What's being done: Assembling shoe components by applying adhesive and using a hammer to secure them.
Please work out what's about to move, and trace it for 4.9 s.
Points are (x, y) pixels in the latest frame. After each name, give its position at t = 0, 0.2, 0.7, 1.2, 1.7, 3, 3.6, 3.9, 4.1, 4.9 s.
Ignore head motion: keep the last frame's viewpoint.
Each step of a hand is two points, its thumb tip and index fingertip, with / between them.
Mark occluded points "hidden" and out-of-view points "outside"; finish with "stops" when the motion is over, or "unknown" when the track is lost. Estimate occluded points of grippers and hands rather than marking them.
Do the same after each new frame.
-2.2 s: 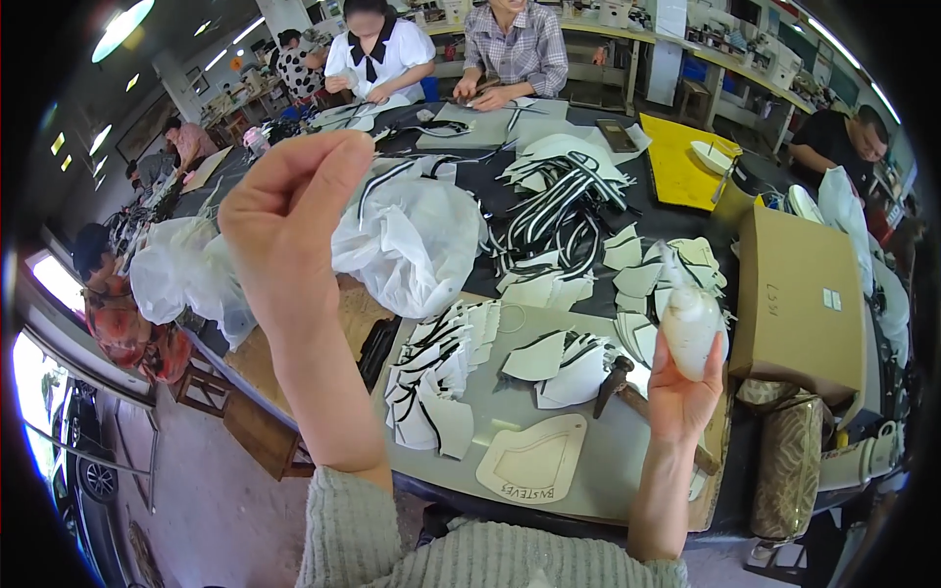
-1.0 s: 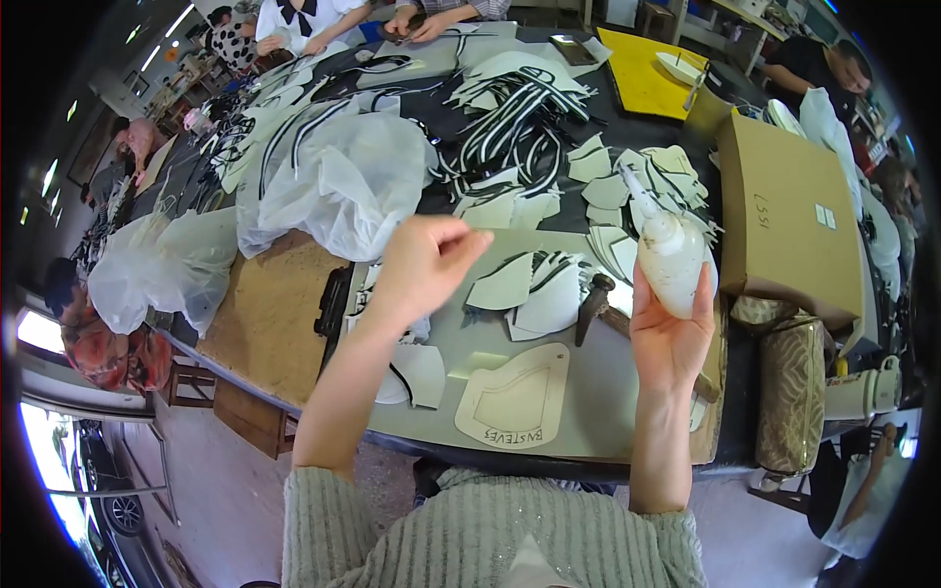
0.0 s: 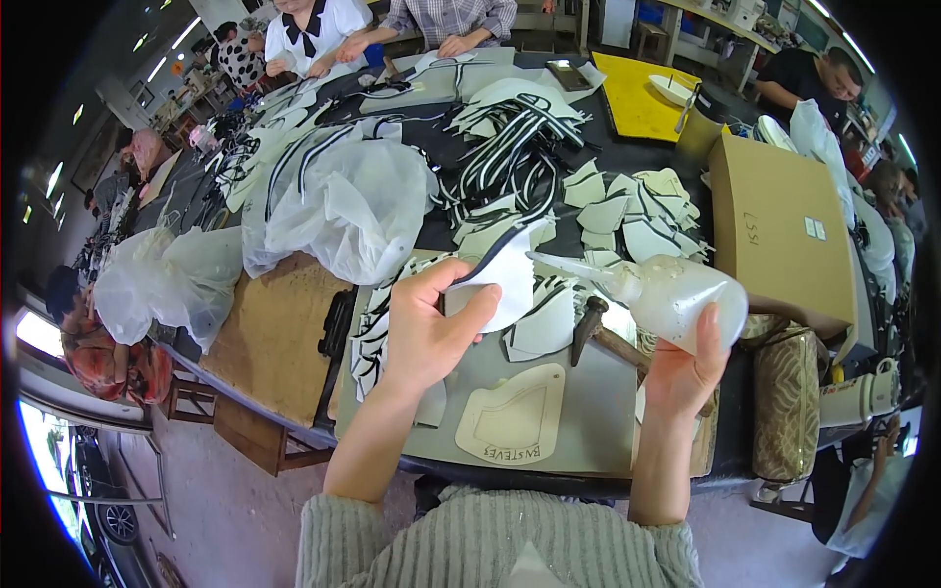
translucent glue squeeze bottle: (673, 298) (688, 305) (671, 316) (688, 298) (669, 312) (665, 313) (710, 289) (697, 297) (682, 311) (653, 314)
small blue-gray nozzle cap: (471, 333) (471, 333) (471, 333) (471, 333) (471, 333) (471, 333) (471, 333) (471, 333) (485, 335) (546, 259)
white shoe piece with black trim: (497, 284) (505, 287) (512, 299) (512, 296) (513, 278) (513, 274) (528, 354) (516, 348) stops
left hand: (493, 290)/(493, 284) (502, 294)/(502, 286) (509, 303)/(511, 289) (509, 306)/(511, 290) (521, 300)/(493, 257) (517, 295)/(450, 217) (533, 366)/(512, 302) (465, 319)/(464, 302) (472, 336)/(476, 325) (530, 279)/(537, 250)
right hand: (714, 308)/(710, 279) (721, 324)/(732, 289) (702, 336)/(746, 294) (720, 318)/(745, 288) (701, 333)/(716, 293) (696, 341)/(730, 299) (735, 313)/(722, 279) (721, 314)/(703, 282) (710, 318)/(686, 290) (694, 323)/(681, 299)

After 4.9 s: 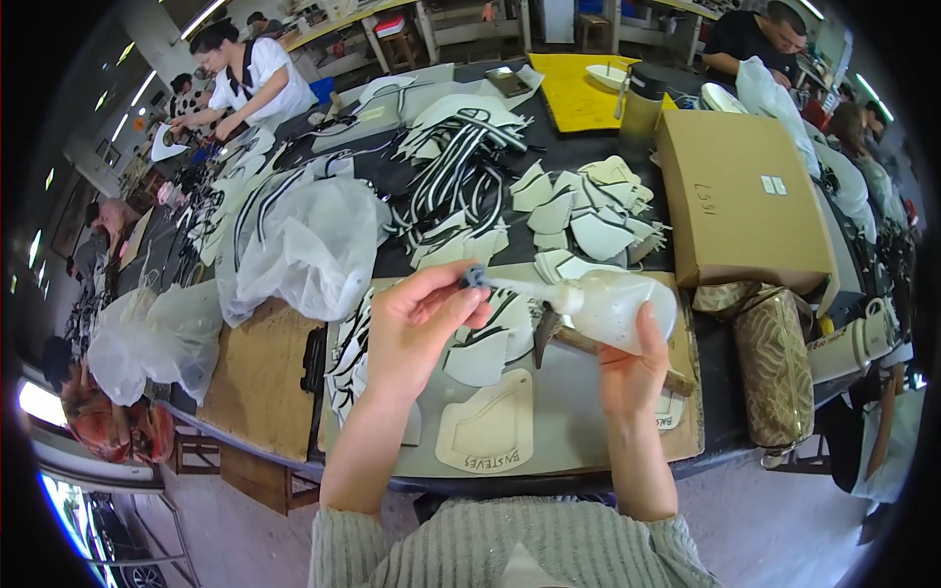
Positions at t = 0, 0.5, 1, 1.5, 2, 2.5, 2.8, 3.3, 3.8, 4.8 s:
translucent glue squeeze bottle: (609, 306) (561, 311) (542, 324) (505, 204) (523, 202) (555, 135) stops
small blue-gray nozzle cap: (475, 276) (471, 289) (493, 258) (487, 128) (534, 100) (561, 86) (572, 81) stops
left hand: (468, 297)/(472, 267) (440, 295)/(449, 275) (477, 266)/(486, 257) (481, 132)/(480, 138) (523, 141)/(515, 145) (550, 76)/(543, 79) (568, 86)/(561, 85) (551, 131)/(536, 133) (387, 382)/(413, 361) (452, 399)/(439, 363)
right hand: (649, 308)/(634, 286) (611, 311)/(594, 293) (586, 313)/(544, 301) (637, 324)/(611, 300) (650, 322)/(629, 301) (650, 330)/(627, 308) (657, 330)/(635, 307) (648, 339)/(649, 307) outside (536, 545)/(520, 525)

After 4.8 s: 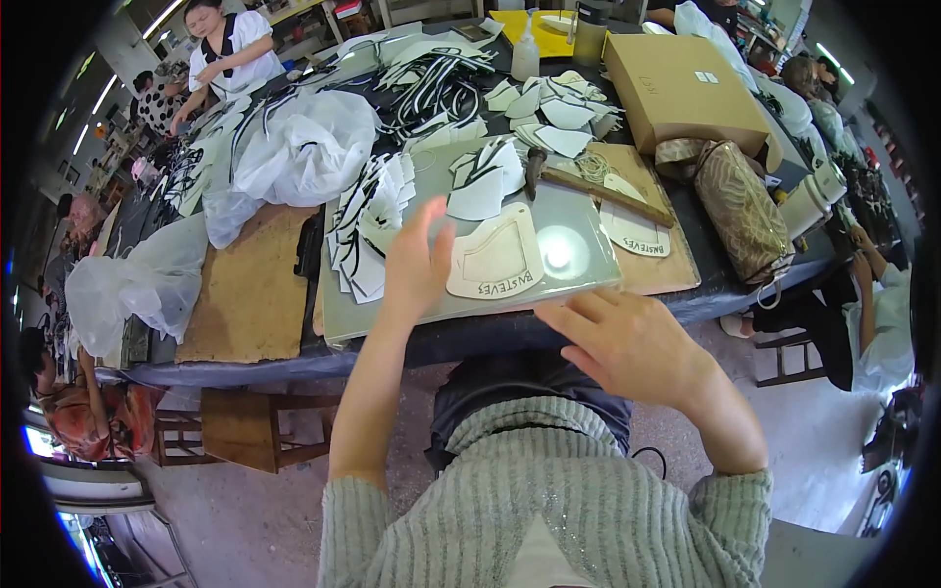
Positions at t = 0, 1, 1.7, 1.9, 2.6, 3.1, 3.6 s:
white shoe piece with black trim: (476, 196) (479, 221) (468, 104) (490, 102) stops
white shoe piece with black trim: (507, 168) (507, 168) (507, 168) (507, 168) (507, 168) (489, 192) (498, 256)
left hand: (458, 226)/(442, 199) (473, 231)/(460, 234) (463, 109)/(455, 110) (493, 105)/(484, 106) (497, 162)/(482, 148) (478, 188)/(472, 190) (500, 263)/(485, 231)
right hand: (573, 351)/(553, 314) (552, 289)/(546, 257) (552, 272)/(550, 252) (551, 274)/(549, 254) (550, 267)/(551, 250) (565, 260)/(566, 237) (575, 196)/(566, 171)

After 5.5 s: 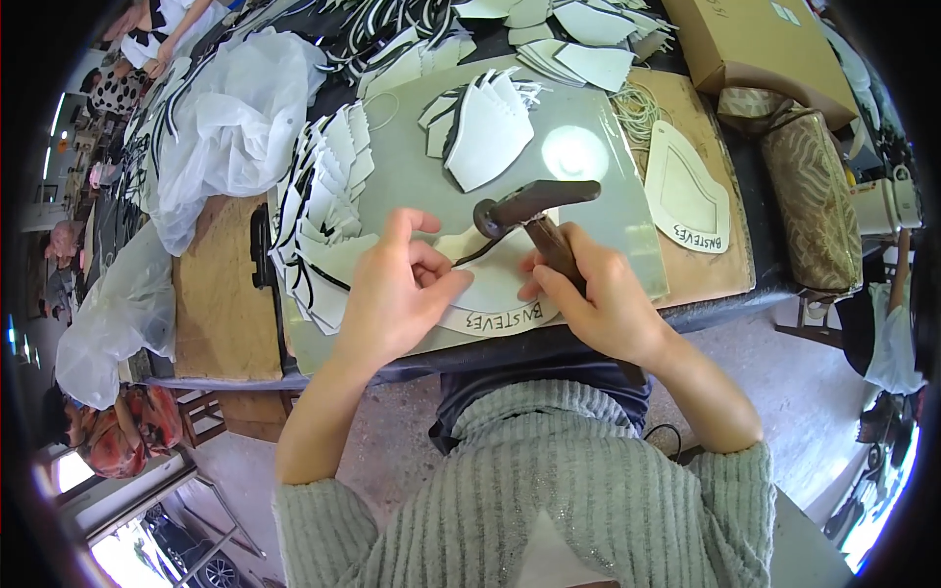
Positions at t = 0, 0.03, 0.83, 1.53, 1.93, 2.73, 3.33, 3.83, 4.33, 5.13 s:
wooden-handled hammer: (556, 250) (554, 250) (584, 238) (610, 252) (610, 252) (614, 245) (615, 242) (613, 244) (613, 251) (611, 257)
white shoe piece with black trim: (497, 275) (495, 276) (509, 268) (538, 269) (542, 268) (549, 269) (553, 276) stops
cream template labeled BNSTEVE3: (497, 285) (497, 285) (497, 285) (541, 271) (540, 272) (542, 273) (550, 279) stops
left hand: (470, 279)/(436, 235) (467, 280)/(435, 236) (509, 371)/(518, 311) (533, 259)/(530, 235) (536, 255)/(532, 242) (537, 254)/(540, 235) (533, 279)/(543, 246) (534, 283)/(538, 249) (533, 283)/(534, 250) (529, 297)/(532, 264)
right hand: (544, 272)/(544, 264) (543, 272)/(544, 265) (576, 238)/(573, 262) (608, 266)/(642, 256) (611, 266)/(643, 256) (617, 262)/(649, 253) (615, 251)/(646, 241) (611, 259)/(644, 244) (607, 268)/(642, 254) (603, 271)/(640, 263)

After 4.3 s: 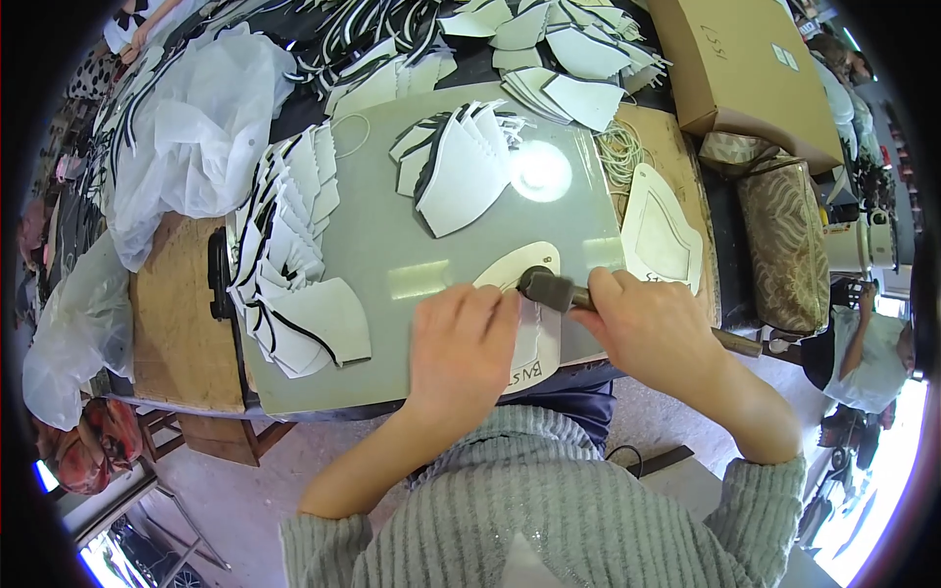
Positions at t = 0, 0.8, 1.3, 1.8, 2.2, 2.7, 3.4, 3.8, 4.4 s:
wooden-handled hammer: (585, 297) (582, 304) (585, 301) (577, 314) (581, 310) (582, 309) (571, 320) (570, 324) (561, 330)
white shoe piece with black trim: (525, 325) (527, 328) (518, 326) (523, 330) (515, 330) (517, 330) (514, 332) (508, 339) (506, 346)
left hand: (502, 329)/(506, 297) (498, 343)/(503, 310) (492, 332)/(493, 307) (493, 341)/(496, 309) (487, 336)/(490, 307) (489, 340)/(490, 320) (478, 349)/(485, 327) (466, 346)/(474, 324) (465, 353)/(474, 331)
right hand: (579, 317)/(615, 303) (575, 321)/(614, 314) (578, 317)/(612, 309) (571, 328)/(609, 319) (570, 328)/(606, 321) (561, 334)/(601, 325) (560, 333)/(596, 321) (560, 340)/(596, 328) (548, 347)/(585, 332)

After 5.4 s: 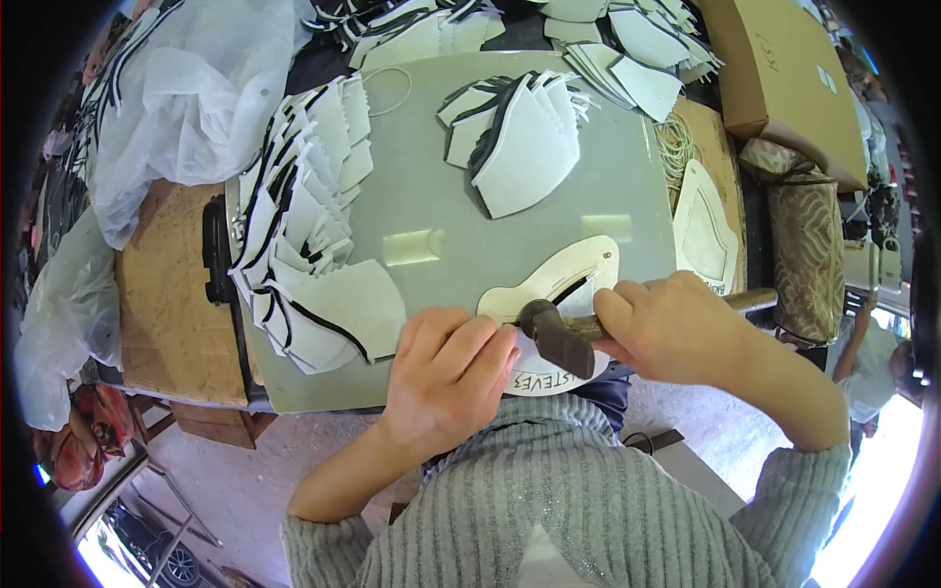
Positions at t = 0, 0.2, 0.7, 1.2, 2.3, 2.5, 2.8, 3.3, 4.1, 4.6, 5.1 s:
wooden-handled hammer: (590, 326) (578, 332) (566, 327) (697, 279) (689, 278) (673, 274) (647, 277) (672, 251) (667, 222) stops
white shoe piece with black trim: (551, 331) (547, 331) (545, 329) (543, 325) (567, 333) (568, 320) (568, 292) (375, 307) (373, 321) (323, 269) (396, 274)
left hand: (502, 353)/(507, 334) (502, 354)/(501, 340) (498, 345)/(486, 353) (494, 358)/(501, 327) (580, 337)/(607, 318) (589, 337)/(597, 328) (532, 299)/(557, 296) (413, 317)/(303, 244) (362, 311)/(326, 195) (274, 190)/(262, 145) (347, 342)/(237, 223)
right hand: (597, 344)/(626, 317) (586, 346)/(617, 327) (569, 350)/(606, 333) (662, 307)/(685, 301) (686, 276)/(672, 307) (671, 277)/(655, 299) (638, 280)/(621, 286) (663, 248)/(640, 255) (397, 328)/(374, 206) (360, 303)/(355, 250) (374, 314)/(379, 276)

